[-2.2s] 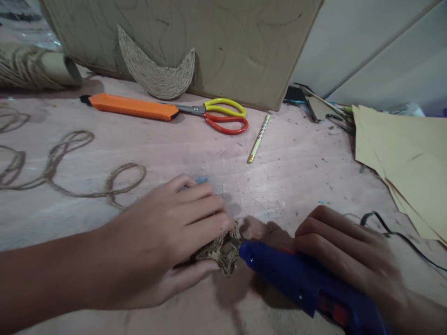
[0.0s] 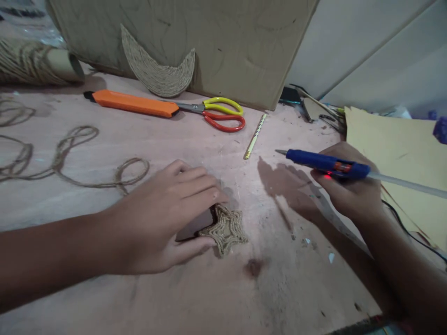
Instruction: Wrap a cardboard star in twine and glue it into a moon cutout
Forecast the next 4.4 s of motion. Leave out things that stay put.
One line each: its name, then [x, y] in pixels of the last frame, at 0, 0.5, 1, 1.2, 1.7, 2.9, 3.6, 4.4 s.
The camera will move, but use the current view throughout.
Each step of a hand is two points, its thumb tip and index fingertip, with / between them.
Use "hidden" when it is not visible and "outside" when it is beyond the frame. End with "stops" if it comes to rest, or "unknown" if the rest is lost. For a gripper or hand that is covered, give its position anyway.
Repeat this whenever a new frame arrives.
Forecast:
blue hot glue gun: [328, 165] [309, 154] stops
twine-wrapped cardboard star: [226, 229] [224, 226] [226, 224] [227, 223] [229, 224] [232, 220] [235, 216] [236, 226]
loose strand of jute twine: [119, 183] [119, 183] [119, 181] [122, 180] [126, 179] [116, 185] [126, 177] [132, 180]
left hand: [214, 228]/[226, 212] [203, 220]/[227, 216] [212, 218]/[216, 223] [214, 221]/[216, 226] [215, 220]/[221, 223] [207, 237]/[216, 231] [210, 210]/[219, 211] [219, 221]/[225, 226]
right hand: [311, 168]/[315, 174] [325, 164]/[325, 144] [242, 237]/[234, 216] [243, 235]/[233, 220] [242, 238]/[232, 221] [249, 242]/[233, 223] [239, 244]/[230, 204] [247, 232]/[240, 226]

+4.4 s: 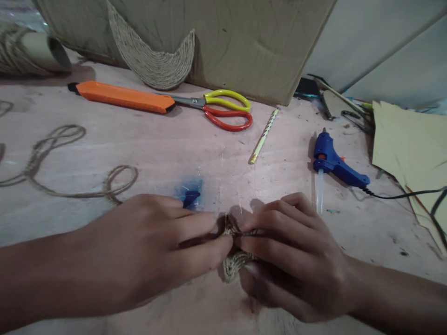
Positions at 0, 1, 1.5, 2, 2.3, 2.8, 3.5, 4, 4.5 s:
twine-wrapped cardboard star: [235, 251] [232, 250] [240, 245] [241, 248] [241, 256] [239, 265] [243, 256] [242, 257] [245, 254]
loose strand of jute twine: [108, 193] [109, 194] [105, 196] [101, 201] [105, 203] [101, 203] [101, 203] [101, 202] [98, 201]
left hand: [213, 249]/[222, 248] [216, 251]/[214, 254] [199, 259]/[220, 255] [228, 251]/[249, 225] [242, 255]/[241, 248] [227, 244]/[225, 259] [234, 234]/[226, 253] [233, 234]/[224, 251] [230, 212]/[225, 230]
right hand: [248, 258]/[240, 251] [246, 257]/[246, 262] [250, 263]/[240, 224] [263, 219]/[273, 236] [253, 244]/[251, 233] [244, 246]/[241, 240] [240, 244]/[240, 242] [241, 242]/[240, 241] [274, 225]/[244, 222]

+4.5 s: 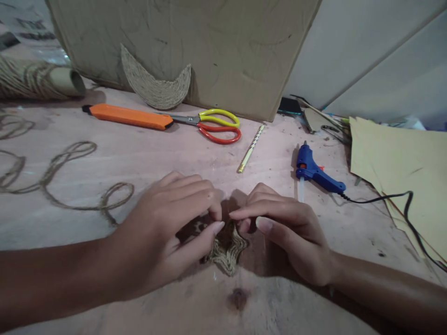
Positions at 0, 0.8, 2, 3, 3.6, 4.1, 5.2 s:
blue hot glue gun: [313, 170] [313, 170] [313, 170] [319, 248] [295, 274] [288, 286] [295, 266]
twine-wrapped cardboard star: [227, 249] [223, 246] [214, 250] [216, 243] [217, 247] [219, 246] [217, 250]
left hand: [217, 214]/[212, 231] [218, 251]/[224, 244] [200, 247]/[215, 234] [206, 261]/[203, 236] [203, 258]/[205, 246] [204, 253]/[201, 243] [202, 256]/[207, 246]
right hand: [251, 224]/[227, 222] [271, 194]/[280, 229] [317, 164]/[322, 164] [300, 256]/[293, 236] [269, 267]/[273, 255] [296, 295]/[275, 258] [272, 257]/[289, 265]

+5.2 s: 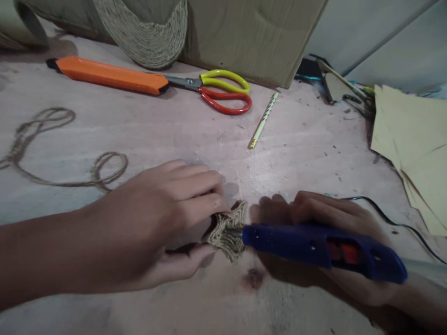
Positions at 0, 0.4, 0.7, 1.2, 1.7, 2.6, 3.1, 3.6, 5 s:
blue hot glue gun: [321, 248] [332, 249] [342, 268] [335, 268] [338, 265] [328, 250] [330, 247] [335, 255] hidden
left hand: [212, 237]/[218, 227] [214, 237]/[221, 225] [213, 234]/[223, 227] [217, 235]/[223, 226] [215, 237]/[223, 226] [217, 235]/[230, 223] [224, 231]/[228, 223] [221, 229]/[226, 224] [211, 230]/[228, 223]
right hand: [292, 238]/[308, 245] [303, 245]/[323, 249] [311, 247]/[325, 252] [315, 236]/[315, 247] [316, 235]/[319, 247] [278, 261]/[293, 249] [289, 256]/[300, 248] [297, 244]/[310, 247] unknown

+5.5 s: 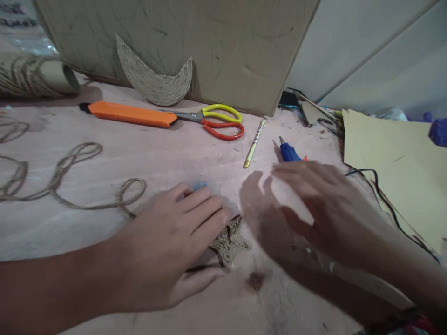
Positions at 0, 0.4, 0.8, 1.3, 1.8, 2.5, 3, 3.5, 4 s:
twine-wrapped cardboard star: [230, 241] [227, 229] [223, 230] [224, 228] [224, 228] [226, 229] [222, 230] [229, 228] [232, 232]
loose strand of jute twine: [120, 203] [121, 202] [118, 200] [122, 191] [123, 187] [122, 188] [123, 190] [132, 194] [130, 196]
left hand: [227, 257]/[230, 225] [217, 235]/[230, 219] [216, 232]/[226, 215] [215, 234]/[218, 226] [213, 232]/[211, 231] [209, 234]/[210, 235] [216, 228]/[214, 224] [217, 221]/[226, 219] [219, 236]/[217, 234]
right hand: [285, 208]/[272, 178] [232, 249]/[230, 208] [231, 253]/[228, 222] [234, 248]/[228, 225] [237, 247]/[230, 228] [237, 245]/[229, 227] [237, 250]/[231, 228] [237, 238]/[232, 219] [236, 240]/[233, 228]

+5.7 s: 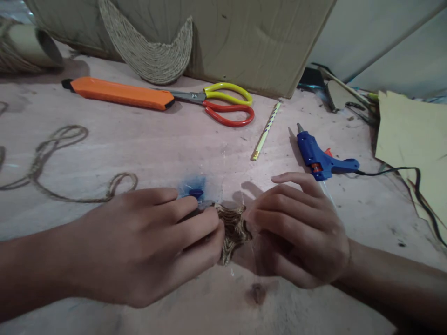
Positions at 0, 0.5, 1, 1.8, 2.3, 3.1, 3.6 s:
twine-wrapped cardboard star: [233, 231] [230, 227] [224, 237] [219, 235] [220, 228] [224, 226] [225, 220]
thin wooden stick: [346, 87] [346, 87] [346, 87] [346, 87] [346, 87] [340, 87] outside
left hand: [197, 248]/[215, 240] [194, 234]/[224, 223] [208, 230]/[234, 221] [193, 224]/[231, 216] [199, 224]/[221, 223] [200, 226]/[225, 220] [196, 211]/[224, 214]
right hand: [262, 233]/[247, 225] [272, 192]/[279, 200] [275, 189]/[282, 209] [289, 155]/[296, 172] [270, 83]/[277, 99] [343, 93]/[347, 86] outside/[414, 57]

